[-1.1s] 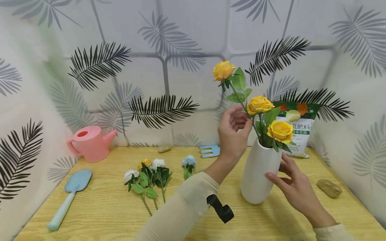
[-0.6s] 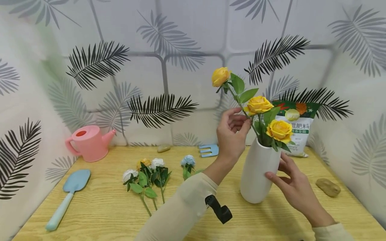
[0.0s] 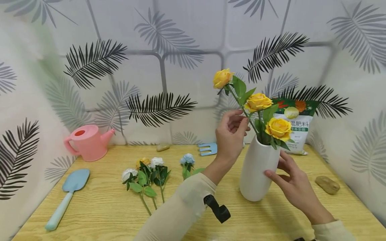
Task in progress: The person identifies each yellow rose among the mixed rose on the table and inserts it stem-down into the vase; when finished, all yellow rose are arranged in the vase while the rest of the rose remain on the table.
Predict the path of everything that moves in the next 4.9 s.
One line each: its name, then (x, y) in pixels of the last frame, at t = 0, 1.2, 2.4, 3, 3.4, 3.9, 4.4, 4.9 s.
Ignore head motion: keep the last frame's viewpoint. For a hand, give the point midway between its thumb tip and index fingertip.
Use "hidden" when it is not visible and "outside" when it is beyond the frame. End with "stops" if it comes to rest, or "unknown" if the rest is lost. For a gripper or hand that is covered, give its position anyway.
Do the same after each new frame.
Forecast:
yellow rose: (223, 79) (214, 80) (242, 92) (246, 95) stops
left hand: (243, 116) (237, 115) (251, 129) (248, 133) (237, 134) (212, 141) (185, 152) (163, 165)

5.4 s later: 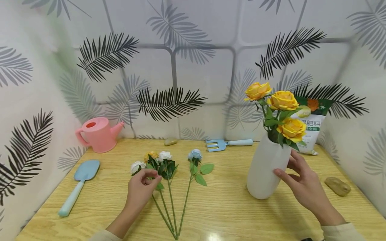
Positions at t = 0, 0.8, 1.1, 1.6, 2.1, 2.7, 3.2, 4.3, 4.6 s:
yellow rose: (151, 156) (151, 156) (151, 156) (151, 157) (152, 156) (156, 154) (156, 144) (185, 110) (200, 100)
left hand: (164, 171) (166, 183) (167, 184) (166, 183) (165, 181) (164, 179) (165, 174) (191, 158) (204, 151)

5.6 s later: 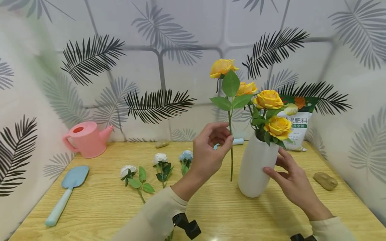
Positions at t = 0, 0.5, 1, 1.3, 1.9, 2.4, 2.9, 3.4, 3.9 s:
yellow rose: (223, 68) (236, 37) (237, 12) (239, 18) (240, 45) (240, 62) (236, 70) (237, 81) (235, 100)
left hand: (229, 131) (245, 109) (250, 94) (250, 97) (251, 111) (253, 120) (252, 124) (255, 131) (254, 134)

